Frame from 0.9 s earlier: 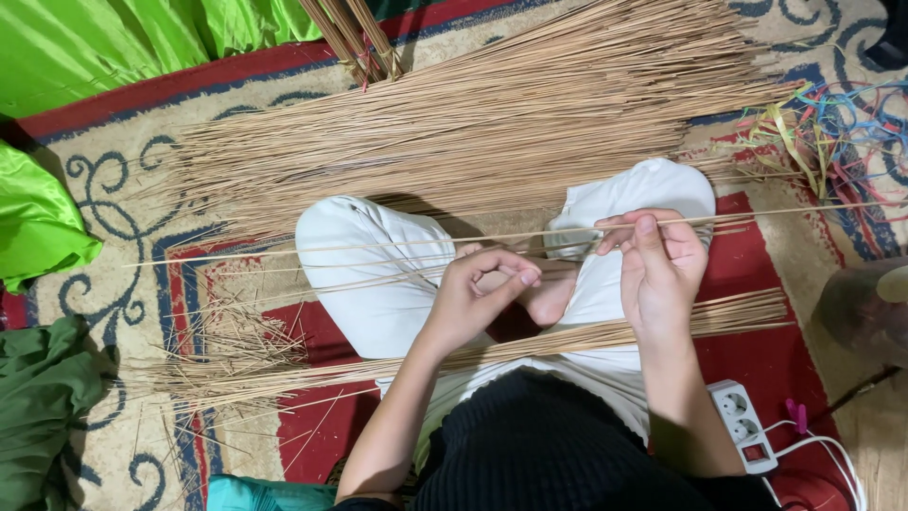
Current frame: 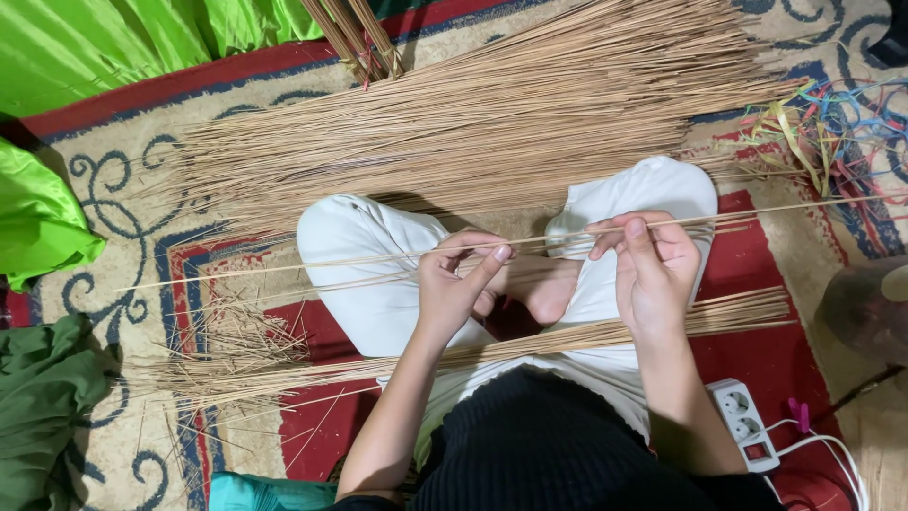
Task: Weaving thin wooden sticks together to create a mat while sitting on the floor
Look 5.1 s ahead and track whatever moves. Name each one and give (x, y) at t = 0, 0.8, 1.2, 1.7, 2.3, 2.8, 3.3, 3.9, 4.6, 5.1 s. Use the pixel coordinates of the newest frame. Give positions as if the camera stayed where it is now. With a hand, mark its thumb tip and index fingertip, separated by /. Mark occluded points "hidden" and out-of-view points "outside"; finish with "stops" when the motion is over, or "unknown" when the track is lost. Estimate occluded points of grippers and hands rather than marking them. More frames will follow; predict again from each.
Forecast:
long thin wooden stick: (525, 241) (499, 240) (498, 234) (503, 235) (413, 219) (445, 208) (457, 232) (457, 258) hidden hidden
left hand: (511, 252)/(506, 238) (528, 264)/(524, 255) (478, 237)/(482, 228) (483, 234)/(492, 235) (404, 220)/(409, 217) (408, 204)/(388, 193) (439, 239)/(438, 236) (456, 270)/(452, 262) (459, 201)/(459, 192) (453, 197)/(456, 187)
right hand: (635, 220)/(620, 223) (624, 221)/(609, 224) (635, 221)/(618, 220) (626, 218)/(595, 227) (681, 201)/(679, 194) (694, 202)/(730, 214) (624, 234)/(624, 228) (620, 241)/(613, 236) (573, 174)/(570, 164) (567, 153)/(561, 156)

